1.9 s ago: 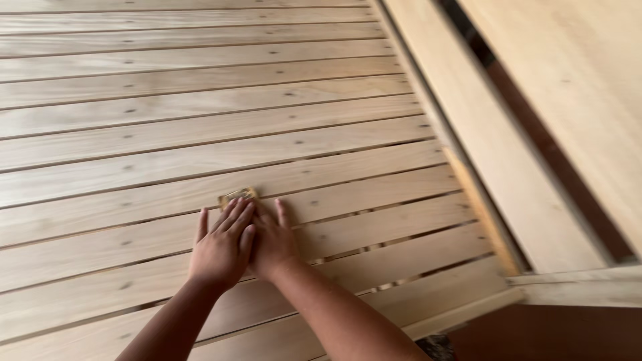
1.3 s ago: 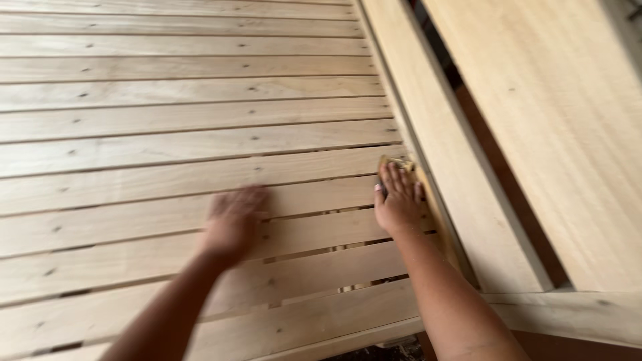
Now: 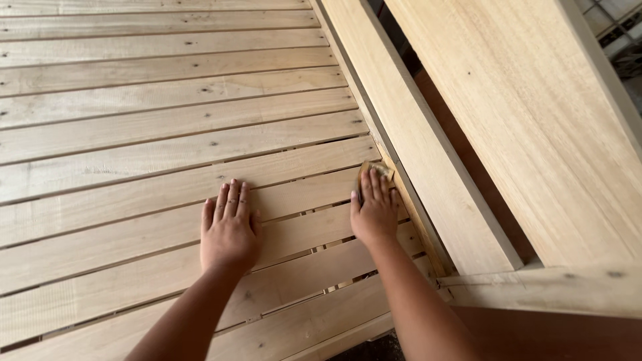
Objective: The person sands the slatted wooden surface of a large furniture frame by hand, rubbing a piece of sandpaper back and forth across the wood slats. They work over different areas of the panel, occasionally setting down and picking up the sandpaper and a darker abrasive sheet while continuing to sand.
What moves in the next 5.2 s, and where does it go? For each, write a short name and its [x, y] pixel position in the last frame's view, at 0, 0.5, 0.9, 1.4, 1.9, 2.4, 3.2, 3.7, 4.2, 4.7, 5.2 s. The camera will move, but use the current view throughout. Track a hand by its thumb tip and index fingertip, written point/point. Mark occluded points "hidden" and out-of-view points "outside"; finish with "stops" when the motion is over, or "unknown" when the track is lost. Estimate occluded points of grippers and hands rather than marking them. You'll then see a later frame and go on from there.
tan sandpaper piece with dark abrasive side: [376, 173] [349, 169] [120, 255] outside [224, 246] [208, 255] [375, 202] [268, 283] [367, 239] [88, 324] [136, 328]
left hand: [255, 211]/[243, 182] [187, 232]/[185, 202] [79, 318]/[58, 265] [22, 327]/outside [235, 270]/[242, 229] [208, 272]/[227, 246] [382, 227]/[393, 210] [274, 314]/[291, 285] [374, 271]/[387, 255] [99, 346]/[112, 308] [168, 351]/[172, 317]
right hand: [355, 191]/[367, 168] [327, 188]/[337, 163] [126, 299]/[122, 269] [219, 272]/[217, 237] [374, 222]/[368, 200] [389, 234]/[380, 209] [412, 234]/[416, 215] [428, 234]/[421, 214] [420, 226]/[408, 209] [252, 247]/[252, 218] [240, 236]/[227, 226]

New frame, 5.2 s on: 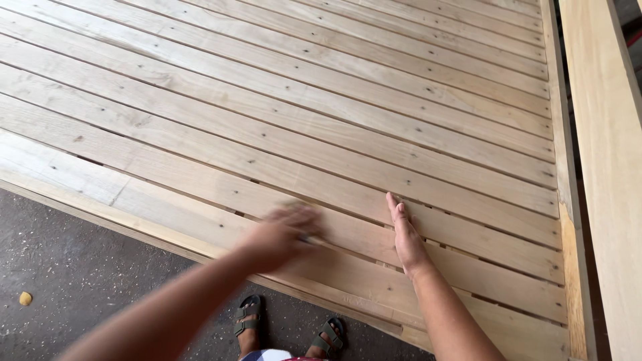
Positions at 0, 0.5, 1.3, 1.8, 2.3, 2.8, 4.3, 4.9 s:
tan sandpaper piece with dark abrasive side: [304, 221] [225, 212] [186, 191] [76, 158] [150, 176] [171, 179] [219, 201] [249, 212]
left hand: [315, 249]/[324, 230] [221, 239]/[226, 244] [195, 209]/[208, 193] [74, 165]/[77, 157] [144, 179]/[150, 173] [158, 177]/[168, 176] [199, 201]/[212, 195] [227, 208]/[238, 207]
right hand: [402, 205]/[387, 193] [326, 180]/[338, 166] [265, 177]/[285, 151] [266, 181]/[282, 154] [268, 208]/[287, 184] [259, 213]/[280, 193] [262, 218]/[281, 195] [268, 221]/[282, 197]

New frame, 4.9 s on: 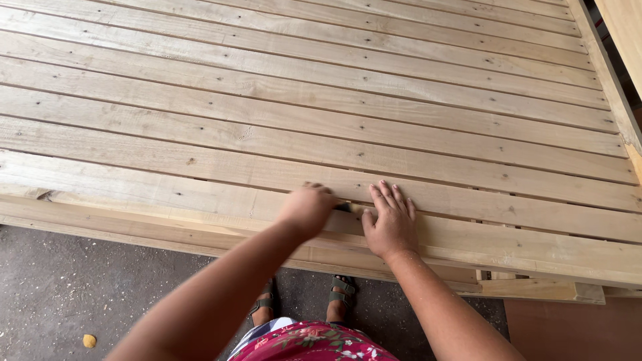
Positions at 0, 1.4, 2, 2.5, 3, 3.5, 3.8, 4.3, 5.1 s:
tan sandpaper piece with dark abrasive side: [344, 207] [159, 187] [311, 185] [279, 169] [159, 154] [318, 179] [157, 163] [194, 117] [198, 107]
left hand: [323, 206]/[330, 204] [169, 204]/[176, 187] [321, 201]/[326, 189] [292, 199]/[297, 178] [178, 159]/[185, 139] [321, 211]/[329, 201] [173, 171]/[177, 160] [230, 129]/[206, 106] [239, 122]/[211, 97]
right hand: [369, 211]/[374, 186] [374, 199]/[381, 185] [374, 193]/[387, 173] [375, 176]/[385, 153] [380, 176]/[387, 154] [381, 176]/[387, 153] [381, 176]/[387, 152] [367, 169]/[391, 150] [367, 168]/[393, 147]

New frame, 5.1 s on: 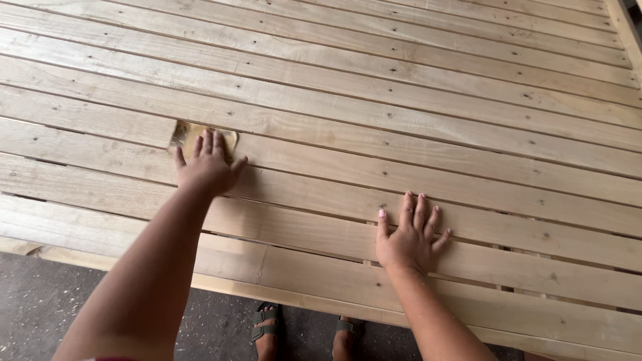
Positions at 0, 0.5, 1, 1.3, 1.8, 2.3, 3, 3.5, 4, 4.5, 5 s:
tan sandpaper piece with dark abrasive side: [203, 141] [226, 170] [238, 223] [247, 149] [256, 216] [269, 126] [274, 128] [292, 179] [315, 198] [350, 134] [350, 217]
left hand: [247, 158]/[217, 129] [264, 195]/[243, 160] [278, 258]/[255, 217] [288, 176]/[261, 141] [290, 262]/[272, 219] [309, 168]/[284, 133] [297, 139]/[301, 123] [313, 202]/[319, 182] [332, 231]/[343, 210] [369, 155]/[374, 141] [360, 251]/[373, 235]
right hand: [383, 213]/[413, 190] [383, 213]/[414, 191] [383, 213]/[413, 191] [383, 214]/[414, 192] [383, 214]/[412, 191] [393, 211]/[414, 186] [393, 212]/[415, 187] [393, 209]/[415, 185] [393, 210]/[415, 184] [394, 212]/[414, 186] [400, 211]/[412, 186]

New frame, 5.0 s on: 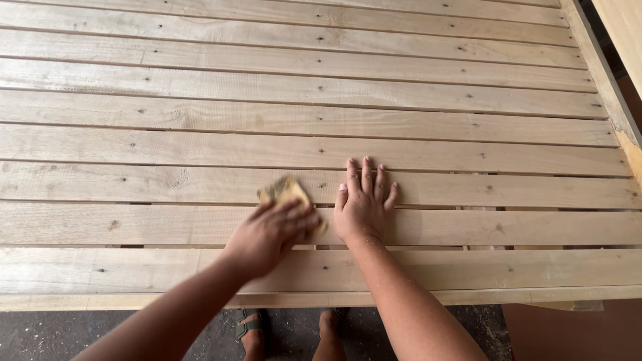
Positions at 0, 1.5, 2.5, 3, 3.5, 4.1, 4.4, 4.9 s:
tan sandpaper piece with dark abrasive side: [290, 203] [88, 153] [275, 188] [69, 233] [330, 225] [157, 213] [326, 192] [103, 178]
left hand: [304, 235]/[318, 217] [133, 146]/[137, 138] [294, 229]/[312, 201] [103, 245]/[130, 216] [338, 267]/[351, 262] [169, 250]/[203, 221] [342, 233]/[355, 219] [143, 173]/[151, 152]
right hand: [345, 188]/[353, 159] [343, 188]/[358, 159] [367, 186]/[360, 171] [348, 202]/[349, 184] [355, 201]/[349, 183] [353, 202]/[348, 185] [355, 205]/[350, 188] [338, 182]/[352, 154]

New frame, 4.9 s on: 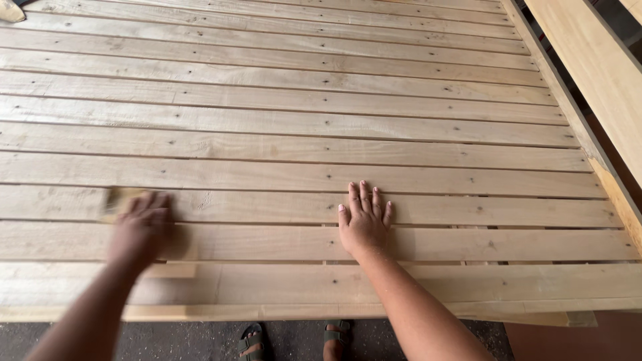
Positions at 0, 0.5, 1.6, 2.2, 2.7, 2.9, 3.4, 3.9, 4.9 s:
tan sandpaper piece with dark abrasive side: [130, 204] [268, 153] [165, 143] [186, 134] [317, 134] [298, 138] [264, 143] [132, 149] [197, 154]
left hand: [167, 198]/[174, 180] [280, 172]/[288, 149] [194, 152]/[202, 133] [197, 151]/[215, 137] [331, 170]/[341, 149] [308, 168]/[319, 151] [280, 181]/[290, 157] [157, 176]/[170, 158] [197, 192]/[225, 176]
right hand: [342, 207]/[353, 181] [342, 204]/[354, 180] [342, 175]/[354, 153] [339, 165]/[345, 144] [352, 168]/[358, 145] [354, 169]/[360, 146] [356, 164]/[362, 145] stops

